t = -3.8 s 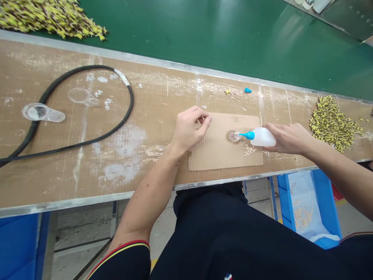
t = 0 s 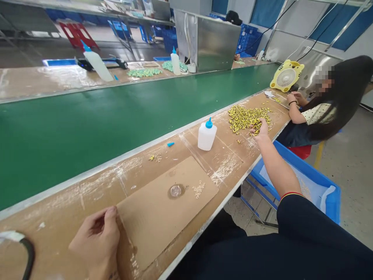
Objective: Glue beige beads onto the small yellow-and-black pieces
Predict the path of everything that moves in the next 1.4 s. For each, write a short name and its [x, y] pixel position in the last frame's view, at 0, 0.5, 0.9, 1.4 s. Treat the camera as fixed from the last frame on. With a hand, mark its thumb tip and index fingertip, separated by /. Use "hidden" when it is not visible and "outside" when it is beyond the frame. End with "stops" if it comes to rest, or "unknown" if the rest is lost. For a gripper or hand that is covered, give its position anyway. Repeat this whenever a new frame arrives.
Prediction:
handful of yellow-and-black pieces: [256, 127] [211, 179] [156, 191] [146, 206]
left hand: [112, 209]/[111, 210] [116, 207]/[123, 206] [92, 237]/[124, 200] [108, 233]/[134, 200]
right hand: [258, 116]/[255, 122] [203, 175]/[202, 178] [136, 206]/[137, 202] [133, 223]/[129, 205]

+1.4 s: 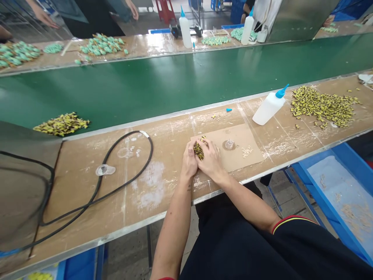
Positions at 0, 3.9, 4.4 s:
right hand: [196, 154]/[195, 141] [282, 118]/[288, 109] [293, 114]/[293, 113]

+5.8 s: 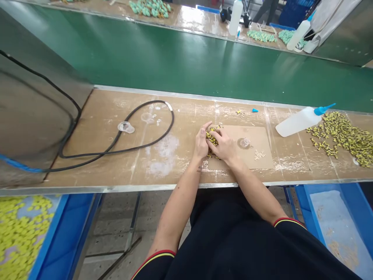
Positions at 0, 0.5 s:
right hand: [206, 138]/[207, 134] [225, 139]/[217, 124]

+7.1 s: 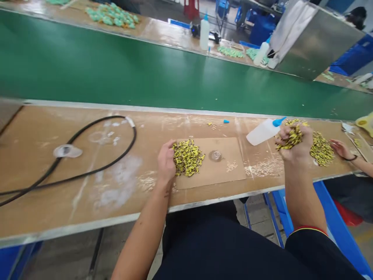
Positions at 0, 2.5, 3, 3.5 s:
right hand: [297, 123]/[289, 131] [268, 120]/[266, 121] [270, 127]/[274, 127] [300, 127]/[295, 129]

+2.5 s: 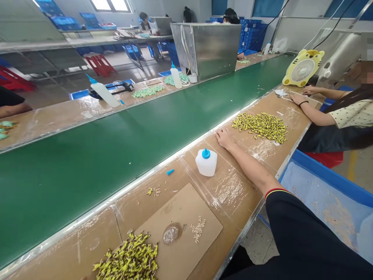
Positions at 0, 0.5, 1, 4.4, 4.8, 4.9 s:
pinch of beige beads: hidden hidden hidden [364, 222] [320, 196] [305, 187]
right hand: [216, 134]/[217, 134] [222, 140]/[226, 136] [240, 132]/[239, 135] [360, 208]/[361, 208] unknown

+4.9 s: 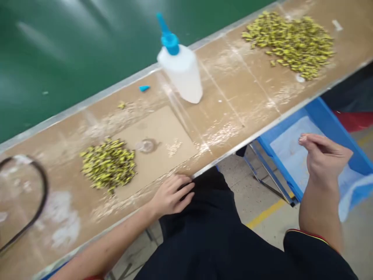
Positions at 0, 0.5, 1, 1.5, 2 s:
pinch of beige beads: [302, 140] [170, 146] stops
left hand: [190, 192]/[194, 189] [187, 199]/[191, 191] [189, 199]/[191, 192] [191, 200]/[191, 191] [192, 198]/[190, 191]
right hand: [298, 139]/[304, 139] [168, 141]/[165, 147] [165, 136]/[162, 138] [124, 85]/[119, 88] [122, 87]/[125, 92]

